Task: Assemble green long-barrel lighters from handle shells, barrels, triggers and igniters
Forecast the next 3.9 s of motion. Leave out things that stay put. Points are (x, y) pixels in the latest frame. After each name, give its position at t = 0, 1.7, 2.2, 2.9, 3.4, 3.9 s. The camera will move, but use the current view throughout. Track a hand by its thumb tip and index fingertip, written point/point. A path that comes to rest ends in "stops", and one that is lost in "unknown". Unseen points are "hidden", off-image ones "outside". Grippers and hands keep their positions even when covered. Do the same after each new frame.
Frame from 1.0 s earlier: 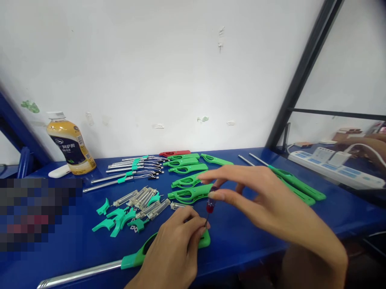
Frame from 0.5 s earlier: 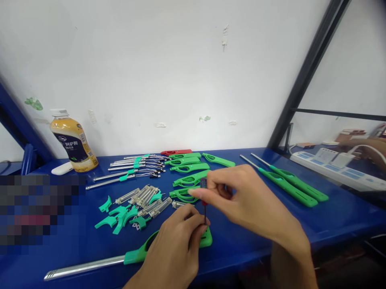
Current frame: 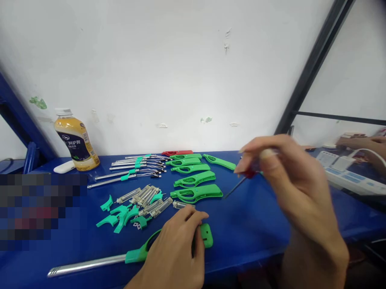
assembled green long-barrel lighter: (135, 256) hidden (267, 185) stops

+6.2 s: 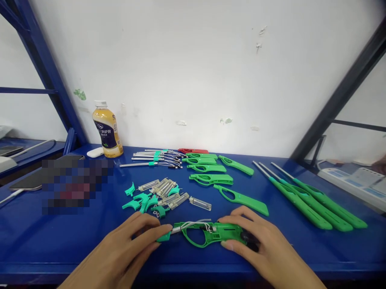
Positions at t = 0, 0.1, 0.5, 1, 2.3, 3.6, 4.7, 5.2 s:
red-handled screwdriver: (250, 239) (251, 239) (251, 240) (251, 240) (248, 245) (248, 249) (247, 254) (247, 250)
teal plastic trigger: (159, 211) (159, 211) (159, 211) (159, 211) (159, 211) (159, 211) (160, 211) (174, 218)
left hand: (159, 241)/(175, 225) (159, 239)/(175, 224) (160, 239)/(172, 226) (164, 235)/(176, 226) (149, 239)/(174, 226) (158, 240)/(173, 225) (158, 206)/(165, 202) (160, 213)/(173, 213)
right hand: (223, 239)/(216, 227) (222, 238)/(216, 228) (223, 238)/(217, 229) (224, 238)/(217, 226) (222, 235)/(217, 239) (223, 237)/(217, 236) (221, 244)/(216, 243) (222, 237)/(217, 238)

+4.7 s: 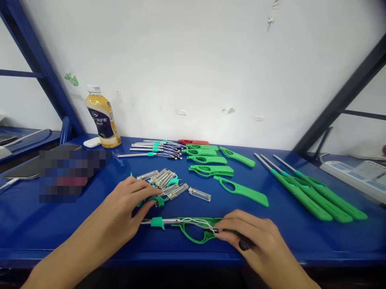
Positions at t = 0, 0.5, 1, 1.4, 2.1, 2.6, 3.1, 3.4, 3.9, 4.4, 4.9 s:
teal plastic trigger: (157, 201) (172, 209) (197, 231) (199, 226) (203, 229) (206, 231) stops
left hand: (155, 196)/(163, 193) (157, 203)/(170, 203) (169, 224)/(195, 221) (172, 220)/(197, 218) (187, 222)/(197, 223) (188, 223)/(201, 225) (187, 224)/(201, 226) (176, 225)/(201, 224) (180, 220)/(202, 220) (179, 219)/(201, 220) (196, 232)/(208, 227)
right hand: (219, 234)/(214, 233) (220, 227)/(215, 228) (221, 226)/(216, 226) (220, 228)/(216, 229) (221, 232)/(216, 232) (222, 231)/(218, 235) (222, 229)/(219, 234) (219, 235)/(216, 229) stops

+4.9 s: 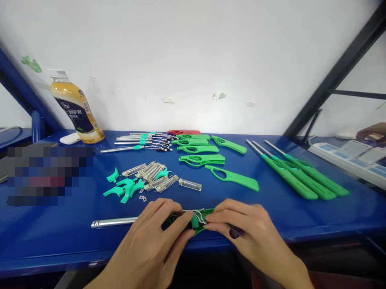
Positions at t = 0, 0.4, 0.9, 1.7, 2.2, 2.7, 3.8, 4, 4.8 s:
red-handled screwdriver: (235, 233) (236, 235) (229, 223) (227, 224) (217, 217) (229, 220) (230, 235) (240, 222) (219, 188)
small metal valve lever: hidden hidden hidden hidden hidden hidden hidden (143, 200) (144, 189)
left hand: (184, 224)/(196, 218) (182, 224)/(193, 223) (184, 224)/(192, 206) (182, 223)/(193, 218) (182, 224)/(195, 217) (182, 223)/(194, 216) (182, 220)/(193, 215) (181, 223)/(192, 217) (144, 193)/(149, 194)
right hand: (208, 224)/(205, 225) (208, 227)/(206, 229) (211, 208)/(200, 212) (211, 207)/(202, 208) (205, 200)/(193, 201) (207, 209)/(200, 204) (207, 223)/(198, 225) (217, 205)/(205, 203) (211, 183)/(200, 183)

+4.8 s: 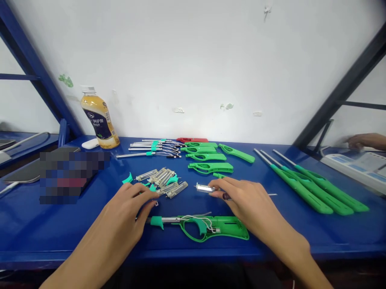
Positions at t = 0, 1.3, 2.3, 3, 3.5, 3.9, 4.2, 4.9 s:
red-handled screwdriver: (228, 196) (231, 207) (232, 224) (236, 237) (265, 271) (278, 224) (256, 214) (271, 257)
green handle shell half, hollow inside: (211, 227) (211, 227) (211, 227) (211, 227) (211, 227) (211, 227) (218, 226) (218, 237)
clear plastic gas cartridge: (206, 189) (206, 195) (201, 208) (199, 212) (211, 226) (237, 197) (231, 198) (228, 233)
small metal valve lever: (158, 193) (173, 195) (188, 209) (185, 211) (194, 219) (223, 195) (219, 196) (215, 235)
left hand: (158, 196)/(161, 198) (169, 194)/(174, 195) (176, 208)/(187, 213) (172, 210)/(171, 239) (184, 219)/(176, 254) (204, 205)/(206, 211) (207, 207)/(204, 215) (197, 197)/(207, 195)
right hand: (221, 191)/(210, 190) (218, 197)/(206, 195) (217, 210)/(197, 203) (210, 216)/(195, 207) (222, 233)/(202, 212) (249, 203)/(234, 198) (241, 199)/(231, 203) (244, 226)/(238, 243)

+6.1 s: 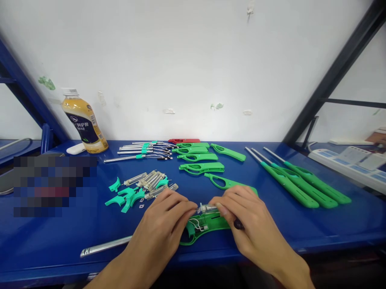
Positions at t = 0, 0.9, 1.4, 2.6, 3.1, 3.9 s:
red-handled screwdriver: (239, 225) (241, 229) (241, 231) (242, 233) (242, 223) (238, 222)
metal barrel with teal collar and wires: (138, 238) (137, 237) (138, 237) (140, 236) (140, 235) (141, 231)
left hand: (192, 205)/(200, 210) (192, 206)/(198, 213) (192, 208)/(198, 214) (187, 209)/(198, 213) (182, 235)/(186, 214) (179, 234)/(191, 216)
right hand: (227, 211)/(214, 213) (220, 209)/(208, 205) (220, 211)/(207, 206) (227, 215)/(207, 206) (222, 206)/(209, 202) (224, 209)/(209, 210)

